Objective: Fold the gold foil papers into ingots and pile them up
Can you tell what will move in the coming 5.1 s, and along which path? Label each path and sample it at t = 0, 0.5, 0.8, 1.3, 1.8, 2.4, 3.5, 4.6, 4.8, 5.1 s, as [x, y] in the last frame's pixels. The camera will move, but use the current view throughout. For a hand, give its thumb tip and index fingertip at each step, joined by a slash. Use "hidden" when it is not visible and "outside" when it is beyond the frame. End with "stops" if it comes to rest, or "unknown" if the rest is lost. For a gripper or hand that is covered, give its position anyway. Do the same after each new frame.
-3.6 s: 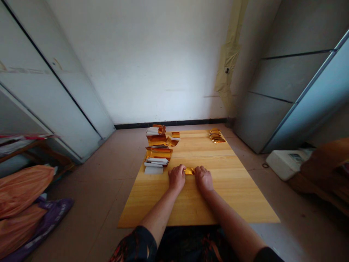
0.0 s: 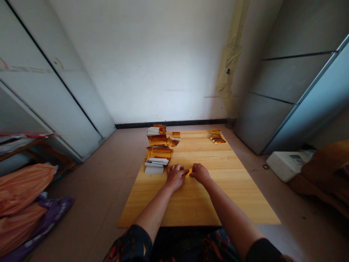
left hand: [184, 174]/[190, 171] [186, 174]/[189, 172] [184, 176]/[188, 172] [184, 175]/[189, 172] [184, 175]/[188, 172] [186, 177]/[187, 175] [186, 177]/[186, 179] [187, 175]/[188, 175] stops
right hand: [192, 175]/[193, 172] [195, 174]/[194, 171] [187, 175]/[193, 169] [199, 173]/[198, 171] [199, 172]/[198, 170] [197, 175]/[198, 174] [199, 177]/[197, 179] [200, 174]/[199, 175] [199, 174]/[196, 172] [191, 174]/[189, 173]

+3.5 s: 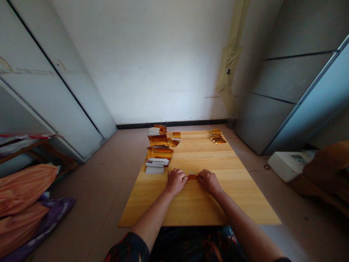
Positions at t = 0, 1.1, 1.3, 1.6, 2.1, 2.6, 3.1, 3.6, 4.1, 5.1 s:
left hand: [186, 177]/[187, 179] [188, 175]/[189, 175] [188, 176]/[190, 176] [186, 175]/[189, 175] [181, 176]/[184, 173] [180, 177]/[183, 174] [183, 177]/[188, 176] [189, 175]/[193, 177] [192, 175]/[194, 174] [193, 178]/[194, 174]
right hand: [200, 177]/[198, 179] [201, 174]/[200, 175] [200, 174]/[196, 172] [192, 175]/[190, 173] [189, 175]/[190, 174] [187, 177]/[190, 176] [195, 174]/[193, 175] [197, 175]/[195, 177] [199, 175]/[198, 179] [201, 178]/[199, 177]

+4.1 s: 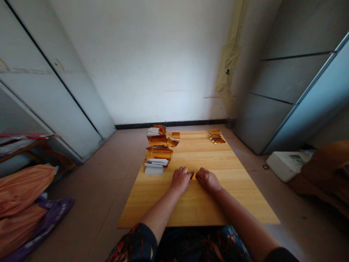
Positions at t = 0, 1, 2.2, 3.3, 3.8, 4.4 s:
gold foil paper ingot: [194, 176] [195, 175] [194, 173] [189, 170] [190, 172] [191, 172]
left hand: [191, 175]/[194, 175] [192, 178]/[193, 174] [193, 179]/[193, 173] [189, 174]/[187, 164] [189, 171]/[190, 168] [187, 170]/[189, 173]
right hand: [198, 175]/[197, 179] [201, 178]/[198, 177] [198, 174]/[195, 171] [192, 171]/[192, 165] stops

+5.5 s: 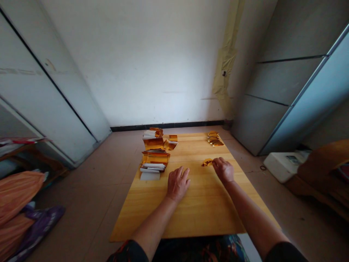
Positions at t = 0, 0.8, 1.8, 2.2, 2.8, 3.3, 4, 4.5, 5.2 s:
gold foil paper ingot: [208, 163] [218, 147] stops
gold foil sheet with white back: hidden hidden hidden hidden hidden [158, 168] [161, 161] [176, 168] [190, 184]
left hand: [187, 180]/[189, 170] [179, 183]/[182, 181] [179, 184]/[182, 181] [179, 184]/[182, 181] [180, 184]/[183, 182] [157, 164]/[159, 161] [154, 163]/[154, 163] [173, 166]/[173, 164] [188, 192]/[182, 209]
right hand: [214, 161]/[214, 165] [223, 148]/[224, 149] [218, 147]/[217, 149] [219, 147]/[219, 148] [220, 148]/[219, 149] [201, 175]/[201, 179] [202, 174]/[202, 178] [188, 172]/[182, 177] [194, 173]/[193, 170]

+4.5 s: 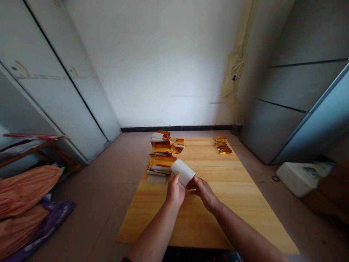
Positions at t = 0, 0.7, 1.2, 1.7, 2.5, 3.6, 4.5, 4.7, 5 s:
gold foil sheet with white back: [183, 172] [197, 191] [196, 191] [197, 191] [197, 185] [196, 182] stops
left hand: [180, 171]/[180, 168] [194, 198]/[187, 216] [197, 213]/[201, 196] [197, 197]/[200, 194] [184, 186]/[194, 185] [192, 184]/[194, 176] [191, 185]/[193, 177] [189, 185]/[191, 177] [185, 187]/[189, 179]
right hand: [195, 177]/[189, 183] [201, 179]/[199, 176] [200, 181]/[200, 181] [204, 210]/[201, 200] [203, 187]/[203, 192] [203, 181]/[202, 182] [204, 183]/[203, 184] stops

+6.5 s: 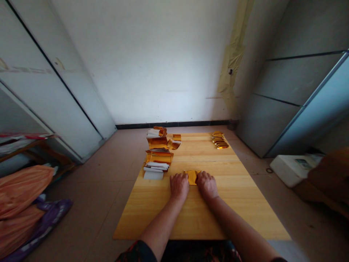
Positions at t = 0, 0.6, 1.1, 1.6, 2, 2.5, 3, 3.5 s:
left hand: [185, 178]/[187, 178] [185, 177]/[187, 177] [186, 177]/[187, 178] [188, 182]/[188, 177] [188, 183]/[188, 176] [183, 182]/[187, 174] [184, 184]/[187, 175] [187, 186]/[187, 176]
right hand: [199, 178]/[199, 179] [202, 178]/[200, 178] [201, 177]/[200, 179] [200, 179]/[201, 173] [193, 182]/[199, 171] [202, 183]/[203, 171] [210, 182]/[205, 170] [199, 185]/[197, 182]

